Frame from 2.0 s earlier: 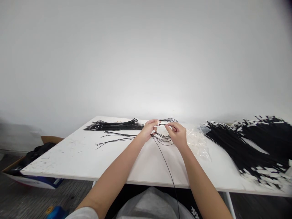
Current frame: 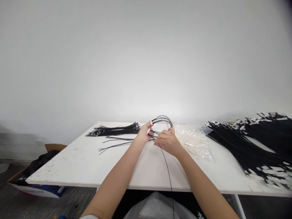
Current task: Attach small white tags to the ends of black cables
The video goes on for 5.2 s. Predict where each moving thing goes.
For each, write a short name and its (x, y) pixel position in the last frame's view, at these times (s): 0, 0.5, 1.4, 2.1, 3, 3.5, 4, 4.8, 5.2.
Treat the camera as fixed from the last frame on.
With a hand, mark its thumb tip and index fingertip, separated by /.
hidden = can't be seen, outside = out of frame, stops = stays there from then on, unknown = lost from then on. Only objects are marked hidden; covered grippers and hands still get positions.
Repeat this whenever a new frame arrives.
black cable bundle with white end connectors: (170, 125) (168, 131) (167, 139) (166, 139) (165, 140) (165, 140) (165, 143) stops
left hand: (152, 120)/(152, 123) (152, 121)/(152, 123) (157, 121)/(157, 123) (157, 121)/(157, 124) (157, 122)/(157, 124) (158, 122)/(159, 125) (160, 124)/(162, 128) (161, 125)/(161, 128) (159, 125)/(159, 127)
right hand: (156, 142)/(154, 142) (197, 120)/(192, 119) (167, 129)/(167, 130) (167, 129)/(167, 130) (166, 130)/(165, 130) (166, 130)/(164, 130) (163, 133)/(161, 133) (162, 132)/(162, 133) (163, 130)/(164, 129)

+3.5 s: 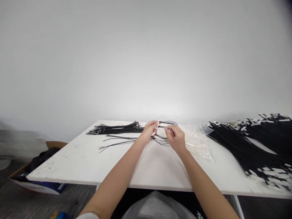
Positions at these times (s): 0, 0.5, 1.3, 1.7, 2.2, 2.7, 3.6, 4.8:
black cable bundle with white end connectors: (166, 140) (165, 142) (165, 143) (164, 142) (161, 139) (157, 133) (152, 124) (151, 125)
left hand: (159, 122)/(160, 124) (161, 124)/(162, 127) (162, 124)/(162, 127) (160, 124)/(160, 126) (144, 117)/(145, 120) (132, 119)/(131, 119) (130, 118)/(128, 118) (131, 121)/(130, 123)
right hand: (167, 130)/(165, 130) (164, 132)/(162, 133) (163, 132)/(163, 132) (164, 130)/(164, 128) (173, 125)/(173, 125) (178, 122)/(178, 128) (176, 124)/(173, 122) (169, 128)/(171, 126)

